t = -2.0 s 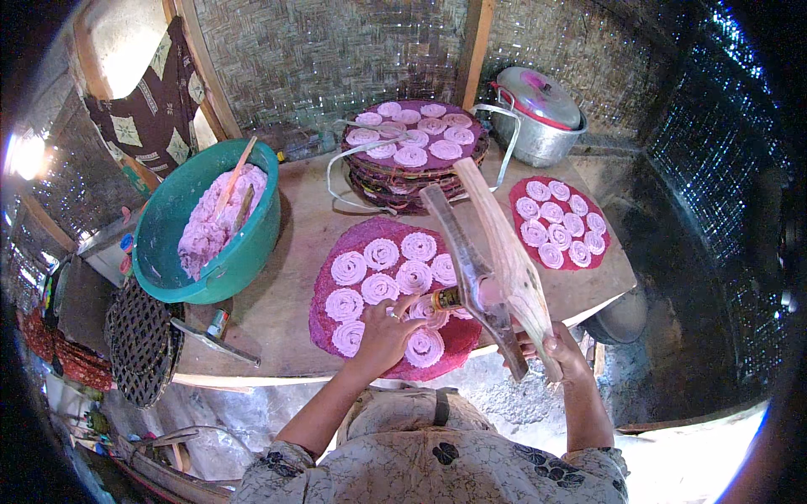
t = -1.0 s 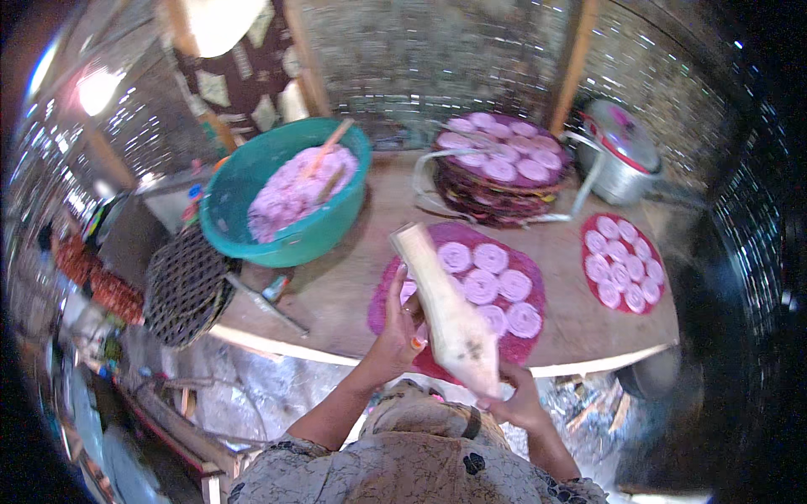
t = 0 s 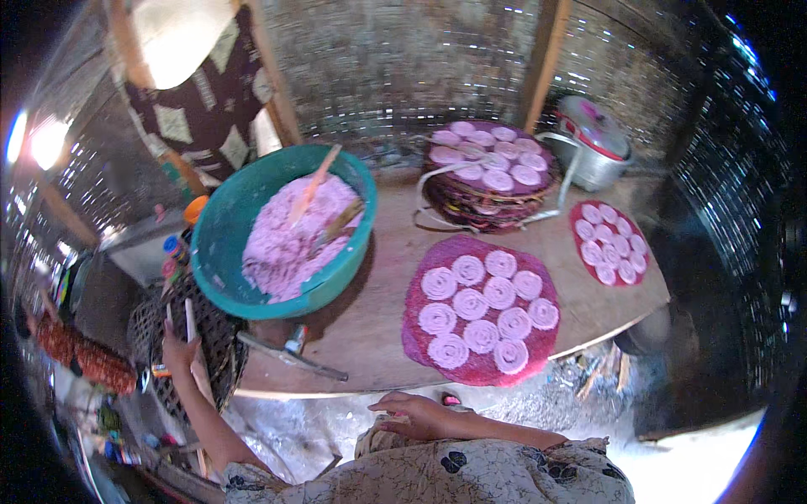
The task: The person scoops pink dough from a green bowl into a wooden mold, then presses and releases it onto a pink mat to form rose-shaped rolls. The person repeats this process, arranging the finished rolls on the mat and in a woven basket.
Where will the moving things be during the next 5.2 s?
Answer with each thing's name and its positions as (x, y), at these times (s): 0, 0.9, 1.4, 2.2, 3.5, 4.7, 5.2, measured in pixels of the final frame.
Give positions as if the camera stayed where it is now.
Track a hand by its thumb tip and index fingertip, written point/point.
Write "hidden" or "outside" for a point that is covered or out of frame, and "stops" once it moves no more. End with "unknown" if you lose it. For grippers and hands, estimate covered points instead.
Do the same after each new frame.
red mesh mat with twelve dough roses: (484, 312) (486, 316) (483, 311) (480, 315) (540, 293) (598, 278) (598, 278)
left hand: (196, 342)/(164, 322) (412, 323)/(406, 310) (404, 309)/(400, 308) (407, 312)/(399, 305) (479, 280)/(477, 281) (470, 309)/(455, 283) (403, 317)/(389, 290)
right hand: (383, 428)/(372, 408) (554, 297)/(555, 296) (545, 291)/(548, 292) (535, 292)/(530, 292) (587, 276)/(581, 272) (571, 310)/(571, 290) (486, 354)/(488, 320)

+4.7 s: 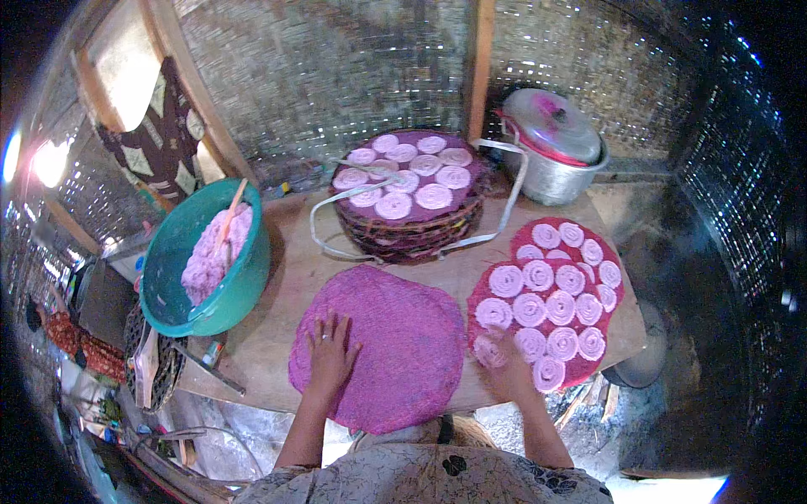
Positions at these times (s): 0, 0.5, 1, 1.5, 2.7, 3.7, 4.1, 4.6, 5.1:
dark wooden mold with metal barrel: (141, 363) (141, 363) (141, 363) (141, 363) (141, 363) (248, 365) (327, 371) stops
light wooden plunger: (151, 360) (151, 360) (151, 360) (151, 360) (151, 360) (258, 381) (331, 348) (332, 348) (325, 350)
pink-purple mesh mat: (381, 346) (381, 346) (382, 342) (391, 334) (330, 348) stops
left hand: (364, 346)/(350, 318) (299, 346)/(287, 319) (289, 398)/(276, 373) (297, 404)/(289, 375) (159, 343)/(131, 327) (142, 389)/(160, 324) (251, 279)/(279, 275) (248, 303)/(260, 302) (245, 298)/(253, 300)
right hand: (483, 361)/(488, 336) (375, 395)/(381, 360) (393, 334)/(412, 312) (408, 384)/(431, 366) (350, 366)/(365, 334) (277, 451)/(272, 394) (369, 386)/(358, 408) (352, 380)/(364, 397) (348, 384)/(364, 400)

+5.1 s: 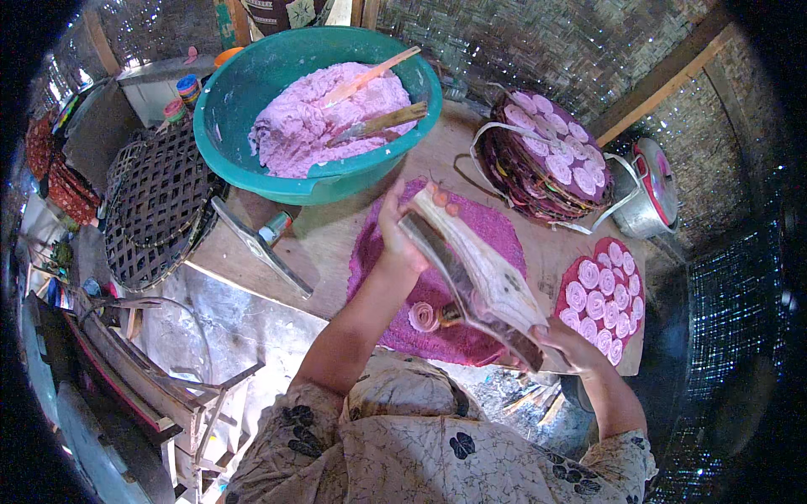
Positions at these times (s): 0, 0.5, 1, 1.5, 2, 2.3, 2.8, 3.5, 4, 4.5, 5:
dark wooden mold with metal barrel: (464, 300) (471, 289) (448, 311) (442, 327) (454, 320) (455, 323) (473, 307) (486, 300) (483, 314) (477, 316) (510, 315)
light wooden plunger: (494, 280) (500, 277) (483, 301) (476, 306) (499, 302) (496, 308) (510, 298) (520, 290) (520, 300) (512, 304) (540, 306)
left hand: (401, 178)/(424, 188) (408, 172)/(431, 185) (403, 204)/(417, 221) (402, 205)/(404, 219) (410, 181)/(414, 200) (407, 180)/(410, 202) (432, 169)/(453, 198) (444, 192)/(463, 210) (439, 192)/(460, 213) (440, 190)/(452, 216) (479, 199)/(485, 223)
right hand: (535, 325)/(511, 343) (532, 326)/(513, 336) (525, 340)/(500, 357) (488, 326)/(452, 329) (495, 322)/(457, 323) (499, 313)/(458, 318) (543, 314)/(504, 325) (541, 310)/(518, 335) (540, 318)/(521, 346) (531, 320)/(515, 349) (573, 317)/(534, 334)

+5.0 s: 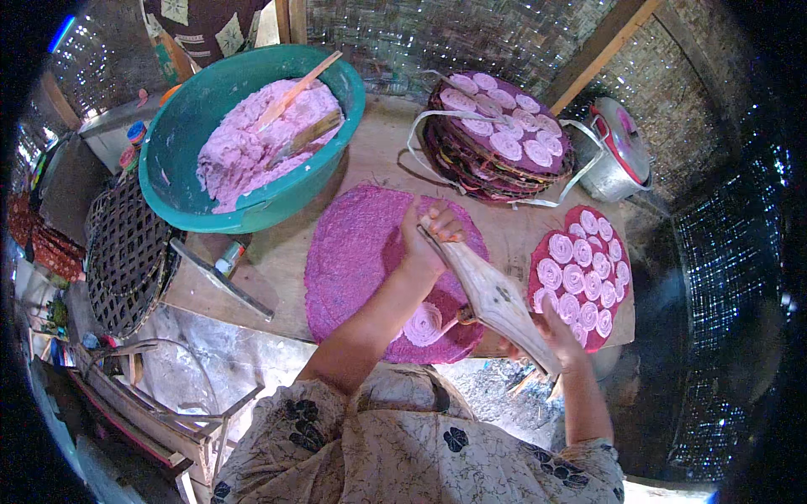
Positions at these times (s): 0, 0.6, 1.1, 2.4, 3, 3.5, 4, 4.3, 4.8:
dark wooden mold with metal barrel: (475, 306) (461, 296) hidden (379, 454) (179, 247) (101, 117) (111, 46) (188, 23) (184, 68)
light wooden plunger: (496, 297) (481, 277) (443, 291) (363, 451) (187, 374) (284, 36) (139, 43) (130, 63) (152, 52)
knife with brown handle: (306, 136) (306, 136) (306, 136) (306, 136) (306, 136) (306, 136) (295, 153) (278, 131) (290, 145)
left hand: (419, 194)/(427, 218) (381, 181)/(386, 203) (298, 190)/(312, 227) (385, 435)/(375, 425) (214, 328)/(214, 289) (127, 89)/(135, 66) (140, 21)/(133, 13) (194, 15)/(178, 13) (190, 47)/(183, 43)
right hand: (542, 300)/(503, 323) (487, 292)/(466, 287) (446, 314)/(436, 294) (319, 392)/(299, 390) unknown

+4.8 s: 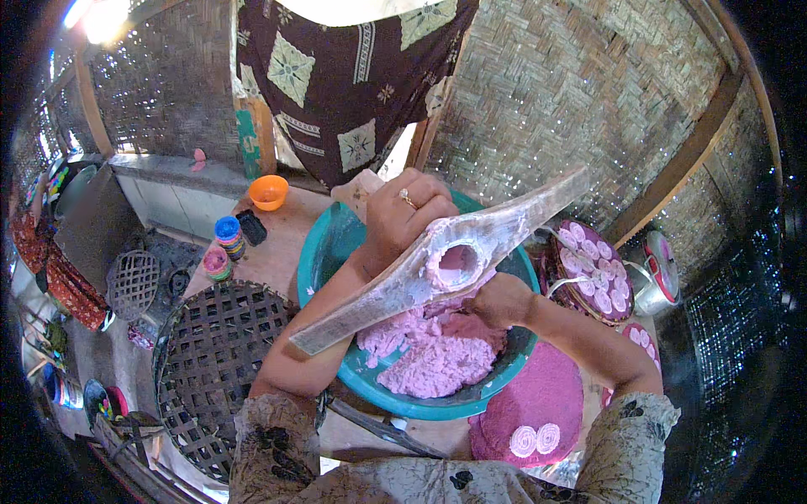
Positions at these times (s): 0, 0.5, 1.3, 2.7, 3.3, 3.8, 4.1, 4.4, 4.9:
dark wooden mold with metal barrel: (454, 262) (460, 282) (426, 232) (429, 207) (472, 244) (429, 202) (448, 179) (487, 228) (425, 198)
light wooden plunger: (361, 192) (351, 194) (287, 185) (300, 210) (341, 226) (285, 230) (323, 242) (335, 239) (282, 248)
knife with brown handle: (454, 306) (482, 302) (562, 288) (591, 247) (571, 276) (619, 273) (659, 262) (603, 290) (614, 270)
left hand: (455, 230)/(444, 218) (457, 238)/(448, 229) (420, 213)/(416, 202) (442, 213)/(428, 186) (485, 270)/(483, 223) (450, 212)/(440, 193) (481, 201)/(475, 185) (505, 246)/(492, 211) (441, 202)/(428, 194)
right hand: (480, 310)/(471, 307) (465, 310)/(449, 285) (604, 307)/(594, 288) (620, 313)/(626, 274) (576, 311)/(568, 275) (640, 315)/(644, 275) (659, 311)/(672, 286) (617, 305)/(617, 272) (638, 311)/(641, 277)

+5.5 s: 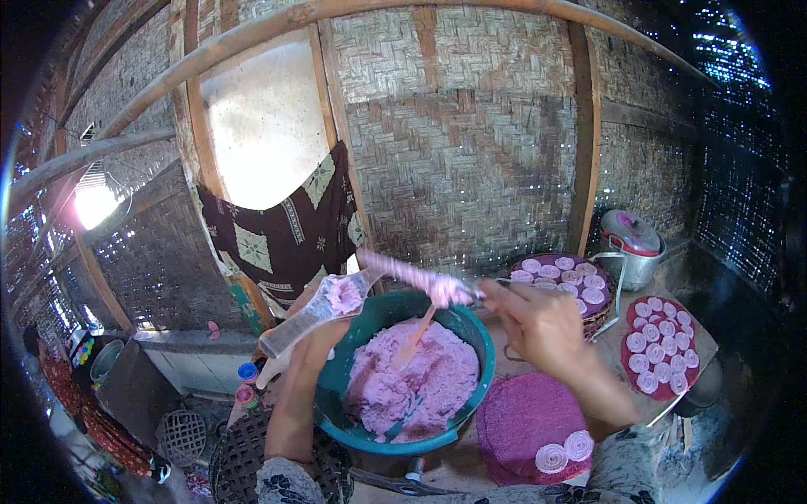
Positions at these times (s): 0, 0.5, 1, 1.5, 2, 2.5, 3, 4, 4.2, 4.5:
dark wooden mold with metal barrel: (334, 300) (353, 285) (364, 292) (362, 289) (349, 281) (362, 307) (218, 265) (491, 403) (507, 398) (555, 392)
light wooden plunger: (280, 359) (290, 341) (297, 342) (296, 341) (290, 342) (279, 321) (326, 325) (573, 340) (599, 329) (620, 336)
knife with brown handle: (439, 283) (422, 303) (415, 315) (405, 316) (412, 322) (420, 309) (469, 370) stops
left hand: (360, 299)/(353, 296) (369, 279)/(357, 274) (374, 288)/(358, 280) (374, 288)/(355, 279) (354, 276)/(341, 276) (346, 282)/(342, 282) (242, 283)/(245, 285) (489, 383)/(492, 378) (516, 404)/(512, 390) (575, 404)/(564, 389)
right hand: (495, 314)/(481, 289) (449, 339)/(440, 307) (447, 356)/(435, 316) (437, 359)/(426, 320) (440, 363)/(431, 335) (461, 333)/(446, 311) (434, 348)/(421, 337) (596, 353)/(566, 378) (616, 357)/(591, 349) (631, 375)/(631, 326)

